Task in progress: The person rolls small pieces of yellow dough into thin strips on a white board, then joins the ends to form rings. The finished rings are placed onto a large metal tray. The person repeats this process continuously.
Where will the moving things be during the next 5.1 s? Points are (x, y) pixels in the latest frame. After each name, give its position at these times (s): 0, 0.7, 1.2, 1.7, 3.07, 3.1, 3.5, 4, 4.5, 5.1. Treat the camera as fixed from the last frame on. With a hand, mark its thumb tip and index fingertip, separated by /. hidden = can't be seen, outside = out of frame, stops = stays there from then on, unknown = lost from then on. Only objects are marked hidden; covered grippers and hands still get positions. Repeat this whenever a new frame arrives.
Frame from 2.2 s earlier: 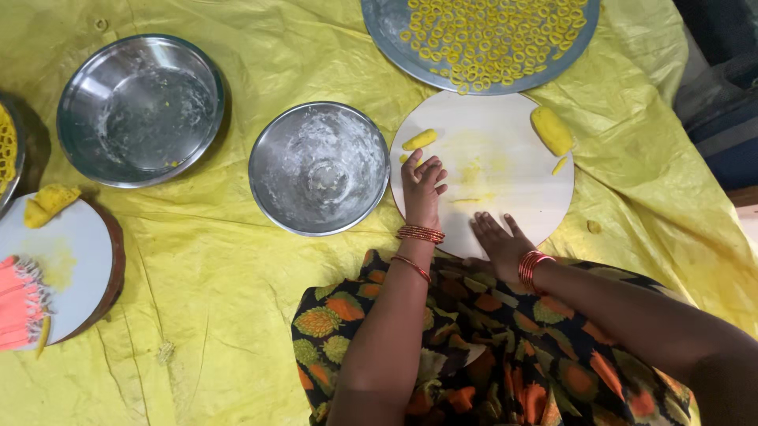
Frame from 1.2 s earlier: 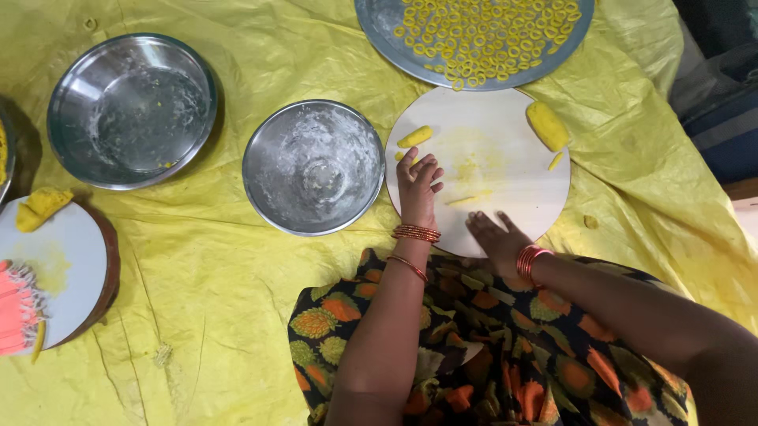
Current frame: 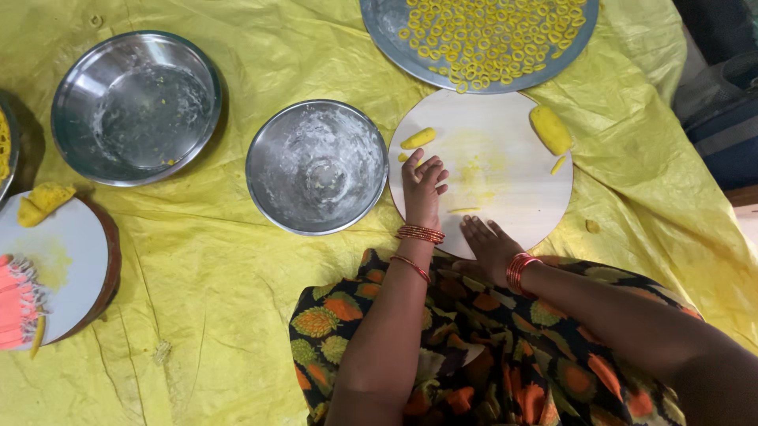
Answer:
thin yellow dough strip: (464, 209) (462, 208) (461, 207) hidden (473, 205) (474, 204) (474, 207) (481, 190) stops
left hand: (438, 164)/(423, 151) (437, 165)/(422, 153) (439, 165)/(423, 153) (439, 165)/(424, 153) (462, 210)/(461, 206) (462, 211)/(461, 207) (461, 209)/(459, 208) (472, 193)/(472, 193) stops
right hand: (454, 267)/(463, 223) (444, 224)/(456, 186) (458, 252)/(466, 215) (443, 218)/(454, 182) (485, 205)/(481, 193) (484, 204)/(481, 192) (485, 205)/(480, 189) (489, 191)/(484, 173) (492, 187)/(488, 179) (491, 189)/(484, 166)

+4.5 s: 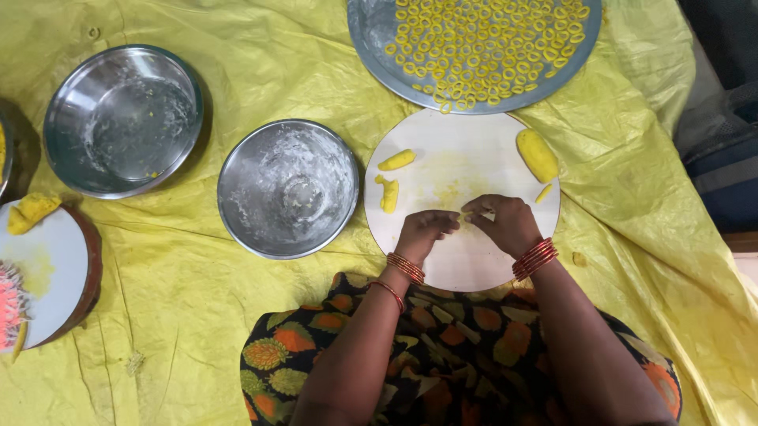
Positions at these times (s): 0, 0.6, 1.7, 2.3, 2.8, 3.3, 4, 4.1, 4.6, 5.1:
thin yellow dough strip: (462, 217) (462, 218) (440, 204) (451, 200) (458, 197) (460, 201) (456, 207) stops
left hand: (448, 220)/(455, 217) (453, 222)/(458, 220) (434, 203)/(442, 194) (441, 203)/(439, 204) (443, 206)/(449, 197) (443, 208)/(441, 205) (442, 204)/(448, 201) (442, 204)/(449, 201) (443, 207)/(449, 206) (445, 212)/(451, 214)
right hand: (468, 218)/(467, 209) (465, 221)/(461, 197) (451, 220)/(458, 215) (466, 207)/(466, 201) (479, 196)/(477, 193) (477, 198)/(478, 191) (469, 202)/(469, 193) (471, 202)/(466, 192) (460, 209)/(457, 203) (459, 211)/(455, 202)

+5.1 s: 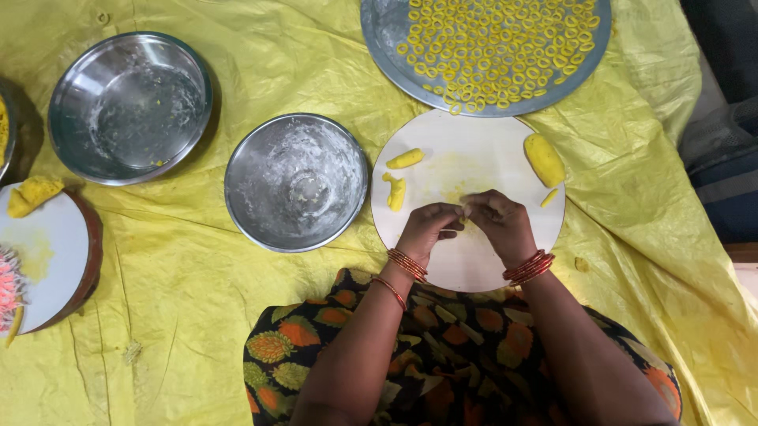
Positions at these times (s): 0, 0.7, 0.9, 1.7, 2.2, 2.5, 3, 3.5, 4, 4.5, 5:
thin yellow dough strip: (464, 212) (463, 212) (464, 213) (464, 208) (464, 209) (467, 209) (466, 210) (477, 195) (497, 108) (487, 107) hidden
left hand: (455, 211)/(461, 214) (462, 217)/(462, 215) (457, 219)/(461, 215) (456, 212)/(460, 210) (455, 216)/(460, 212) (456, 219)/(460, 212) (457, 215)/(461, 213) (463, 208)/(448, 197) (470, 213)/(458, 201) (468, 212)/(460, 201) (474, 208)/(473, 205)
right hand: (469, 211)/(465, 201) (468, 215)/(465, 204) (472, 213)/(469, 199) (483, 204)/(476, 193) (481, 206)/(473, 194) (478, 212)/(472, 194) (477, 209)/(469, 197) (480, 203)/(478, 186) (494, 110)/(496, 103) (489, 123)/(486, 102) (564, 189)/(562, 179)

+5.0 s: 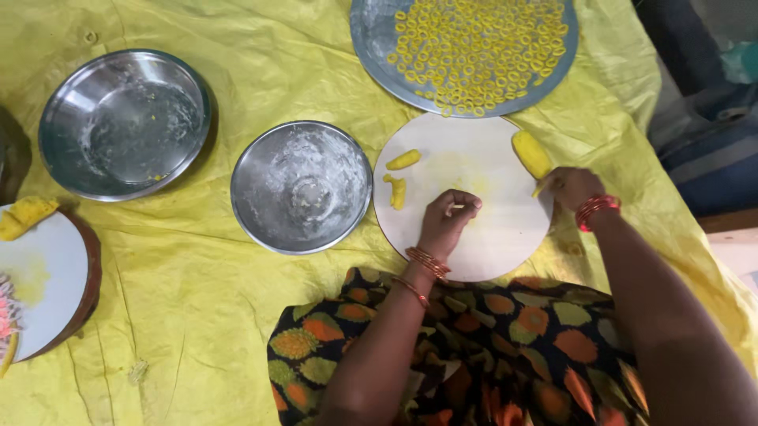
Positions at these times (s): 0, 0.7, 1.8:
short yellow dough strip: (540, 188) (531, 207) hidden
left hand: (478, 203)/(476, 202) (249, 355)/(252, 349) outside/(233, 425)
right hand: (551, 190)/(547, 181) (529, 217)/(535, 205) (564, 229)/(569, 207)

